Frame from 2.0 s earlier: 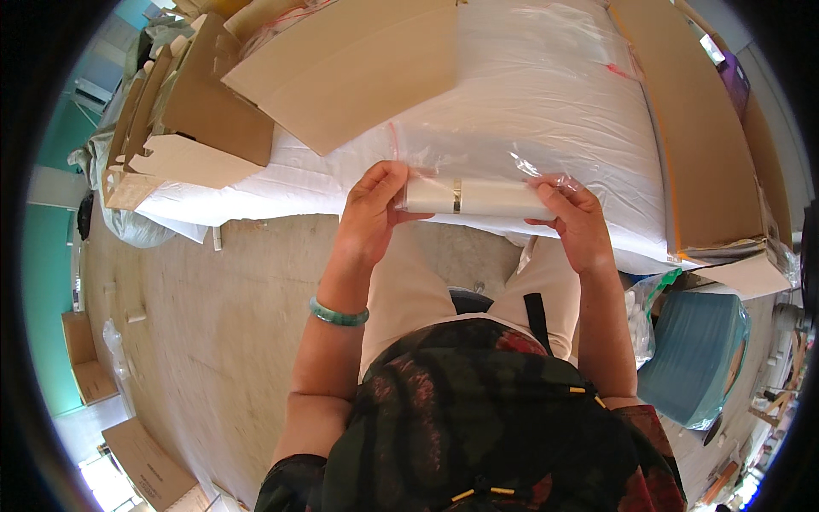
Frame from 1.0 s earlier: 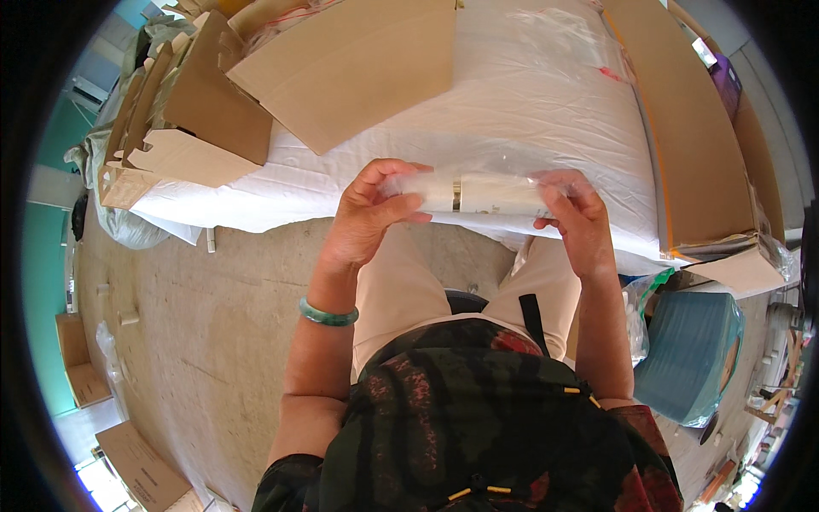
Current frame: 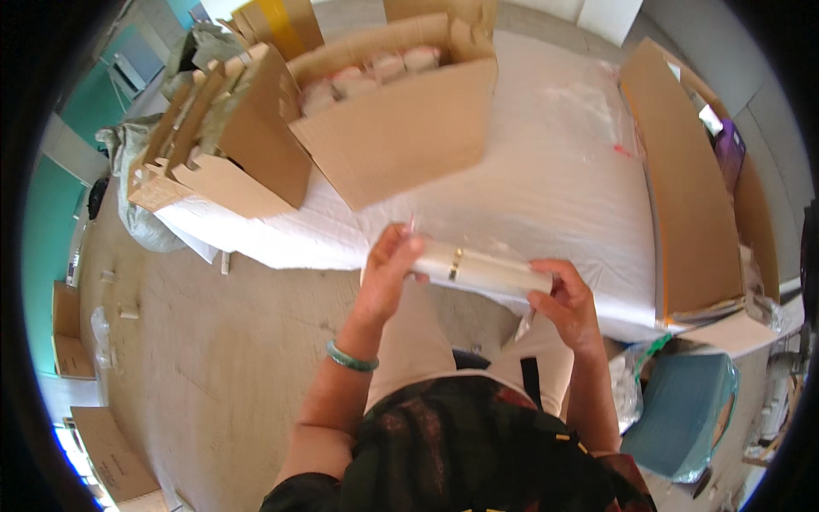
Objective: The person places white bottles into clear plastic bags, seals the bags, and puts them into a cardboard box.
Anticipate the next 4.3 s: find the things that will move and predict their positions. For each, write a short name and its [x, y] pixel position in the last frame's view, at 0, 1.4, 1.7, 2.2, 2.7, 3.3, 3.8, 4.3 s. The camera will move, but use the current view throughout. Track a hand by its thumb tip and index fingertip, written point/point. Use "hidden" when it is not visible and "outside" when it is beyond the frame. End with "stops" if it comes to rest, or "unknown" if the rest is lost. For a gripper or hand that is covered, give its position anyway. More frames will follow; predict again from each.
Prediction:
white bottle wrapped in a clear zip bag: [476, 269] outside [431, 43] [425, 69] hidden hidden [422, 80] [420, 58]
left hand: [417, 242]/[416, 232] outside [445, 26]/[435, 13] [416, 89]/[419, 73] [450, 89]/[464, 77] [424, 84]/[436, 75] [422, 91]/[431, 74] [420, 64]/[426, 46]
right hand: [530, 294]/[534, 266] [540, 237]/[540, 232] stops

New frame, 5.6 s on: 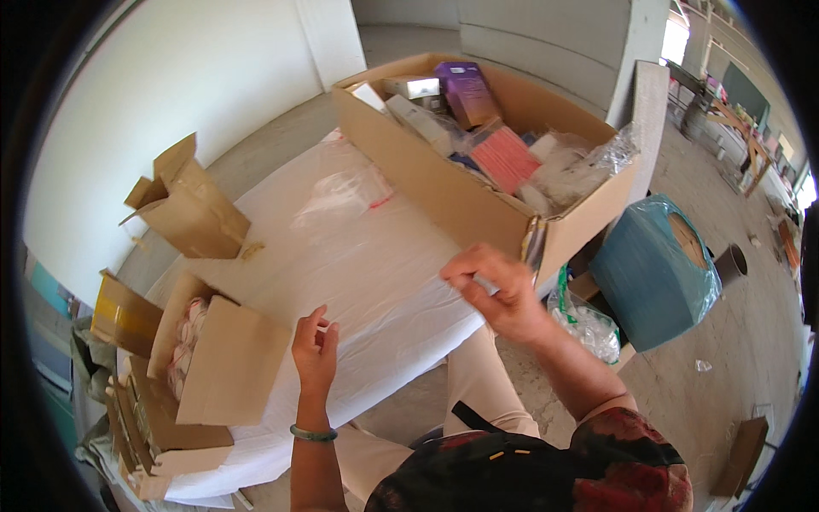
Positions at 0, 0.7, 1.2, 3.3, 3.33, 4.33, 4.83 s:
white bottle with a gold band: hidden hidden hidden [319, 301] [316, 305] [429, 317] [433, 294]
clear zip bag with a red strip: hidden hidden hidden [361, 77] [349, 99] [354, 305] [352, 349]
left hand: [334, 328]/[325, 309] [337, 319]/[334, 312] [338, 319]/[337, 315] [347, 317]/[333, 315] [347, 322]/[335, 319] [380, 359]/[362, 340] [331, 379]/[328, 374]
right hand: [457, 280]/[450, 274] [453, 92]/[446, 86] [483, 214]/[486, 204] [425, 104]/[410, 82] [420, 142]/[402, 116] [425, 327]/[422, 306] [426, 305]/[429, 285]

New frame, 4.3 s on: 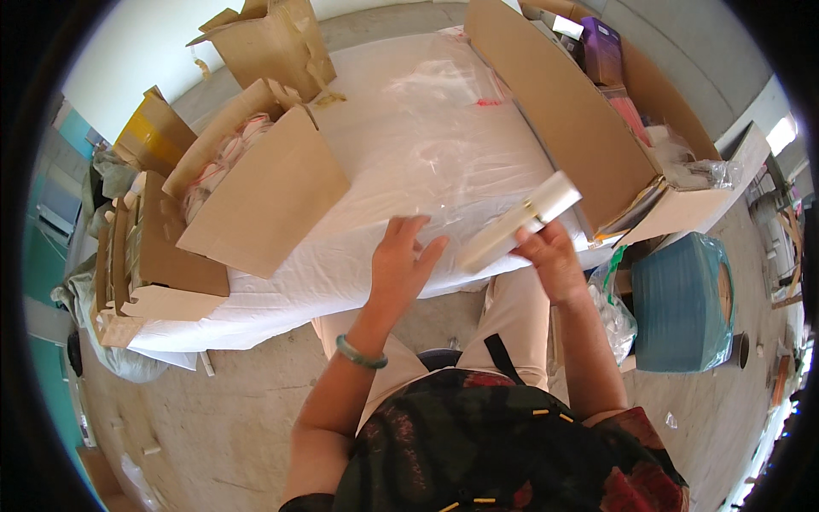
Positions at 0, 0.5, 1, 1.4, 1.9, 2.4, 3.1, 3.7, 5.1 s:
white bottle with a gold band: [520, 221] [527, 203] [474, 251] [474, 252] [493, 256] [489, 278] [483, 273] [482, 233] [511, 246]
clear zip bag with a red strip: [442, 179] [422, 223] [406, 262] [397, 256] [397, 255] [388, 261] [389, 258] [402, 230] [405, 224]
left hand: [445, 246]/[433, 219] [379, 249]/[381, 242] [372, 298]/[376, 291] [335, 270]/[345, 261] [341, 269]/[339, 259] [332, 268]/[327, 258] [337, 264]/[332, 258] [437, 264]/[426, 244] [440, 249]/[442, 233]
right hand: [516, 228]/[513, 209] [518, 209]/[524, 193] [476, 237]/[463, 228] [480, 243]/[463, 226] [501, 253]/[475, 229] [503, 288]/[464, 261] [486, 279]/[464, 243] [497, 213]/[473, 204] [518, 242]/[507, 224]

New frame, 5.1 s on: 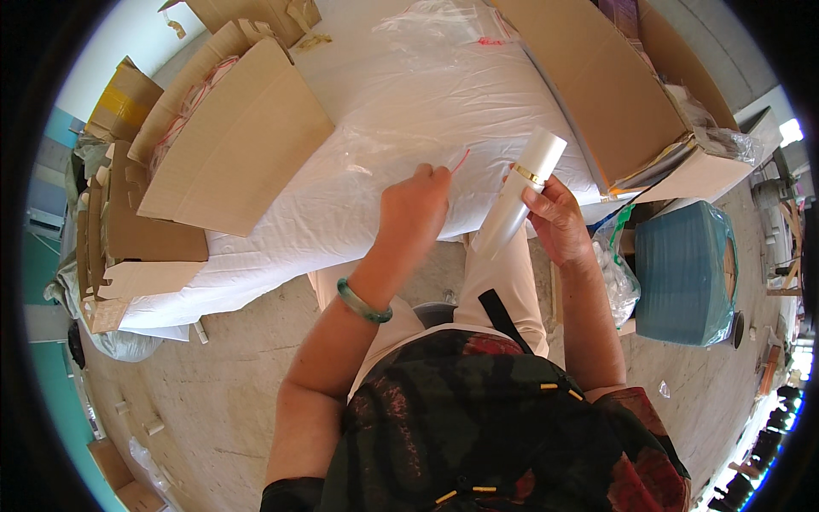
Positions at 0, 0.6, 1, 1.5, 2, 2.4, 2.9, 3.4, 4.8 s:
white bottle with a gold band: [518, 193] [482, 203] [481, 210] [478, 214] [480, 213] [467, 218] [539, 165] [499, 184] [455, 215]
clear zip bag with a red strip: [397, 166] [412, 195] [412, 189] [402, 194] [404, 200] [396, 208] [399, 213] [388, 217] [435, 230]
left hand: [437, 195]/[440, 177] [440, 193]/[442, 186] [451, 211]/[442, 188] [442, 204]/[434, 184] [435, 197]/[433, 204] [435, 198]/[432, 205] [456, 212]/[441, 206] [448, 202]/[434, 199] [415, 199]/[406, 170]
right hand: [528, 189]/[514, 169] [500, 186]/[472, 176] [494, 198]/[471, 182] [489, 206]/[465, 185] [491, 206]/[467, 181] [472, 213]/[457, 192] [560, 178]/[555, 132] [503, 198]/[515, 157] [467, 231]/[461, 181]

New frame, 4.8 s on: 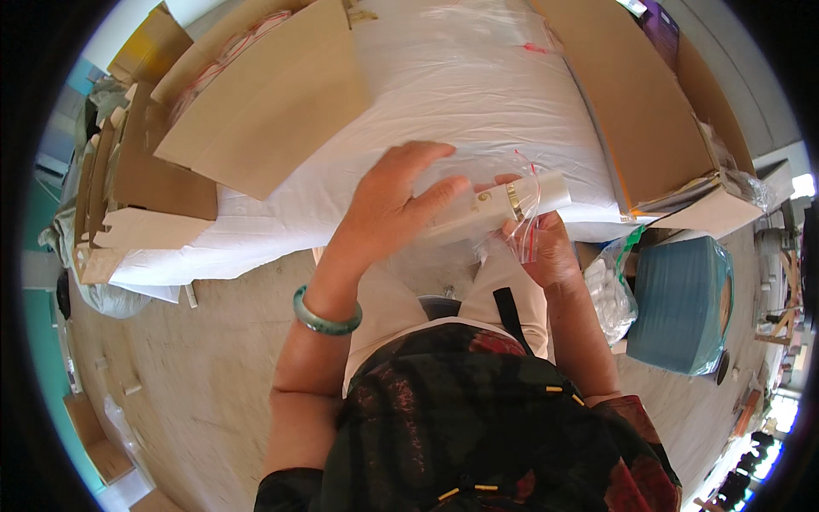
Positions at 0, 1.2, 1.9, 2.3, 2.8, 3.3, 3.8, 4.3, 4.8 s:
white bottle with a gold band: [489, 209] [459, 227] [454, 226] [475, 202] [472, 215] [473, 255] [477, 267] [440, 214] [438, 210]
clear zip bag with a red strip: [467, 220] [451, 217] [452, 203] [468, 173] [469, 191] [476, 242] [495, 255] [439, 190] [438, 189]
left hand: [456, 185]/[450, 156] [441, 196]/[440, 199] [442, 186]/[442, 185] [357, 175]/[359, 146] [415, 209]/[418, 190] [452, 247]/[448, 235] [450, 250]/[448, 236] [386, 205]/[391, 190] [367, 189]/[389, 190]
right hand: [500, 226]/[498, 177] [521, 214]/[500, 172] [503, 218]/[500, 177] [538, 188]/[536, 161] [561, 177]/[552, 166] [471, 221]/[467, 193] [517, 158]/[514, 145] [504, 193]/[488, 189] [501, 193]/[486, 190]

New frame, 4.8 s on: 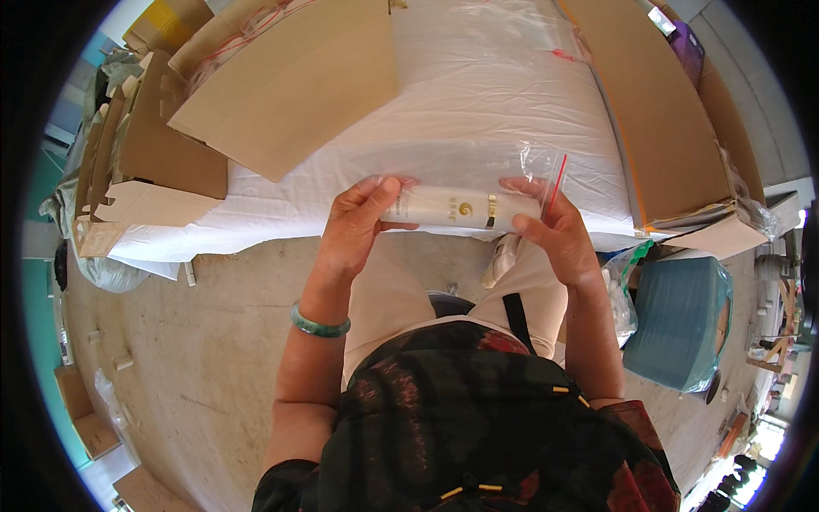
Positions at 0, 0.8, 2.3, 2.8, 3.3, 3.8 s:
white bottle with a gold band: [461, 209] [456, 205] [443, 216] hidden outside [343, 4]
clear zip bag with a red strip: [463, 187] [456, 200] [443, 216] hidden outside [343, 4]
left hand: [390, 180]/[411, 183] [387, 185]/[390, 179] [441, 224]/[434, 148] unknown
right hand: [526, 197]/[510, 193] [509, 224]/[511, 179] [446, 223]/[449, 151] [504, 156]/[506, 131] [500, 157]/[501, 137] unknown

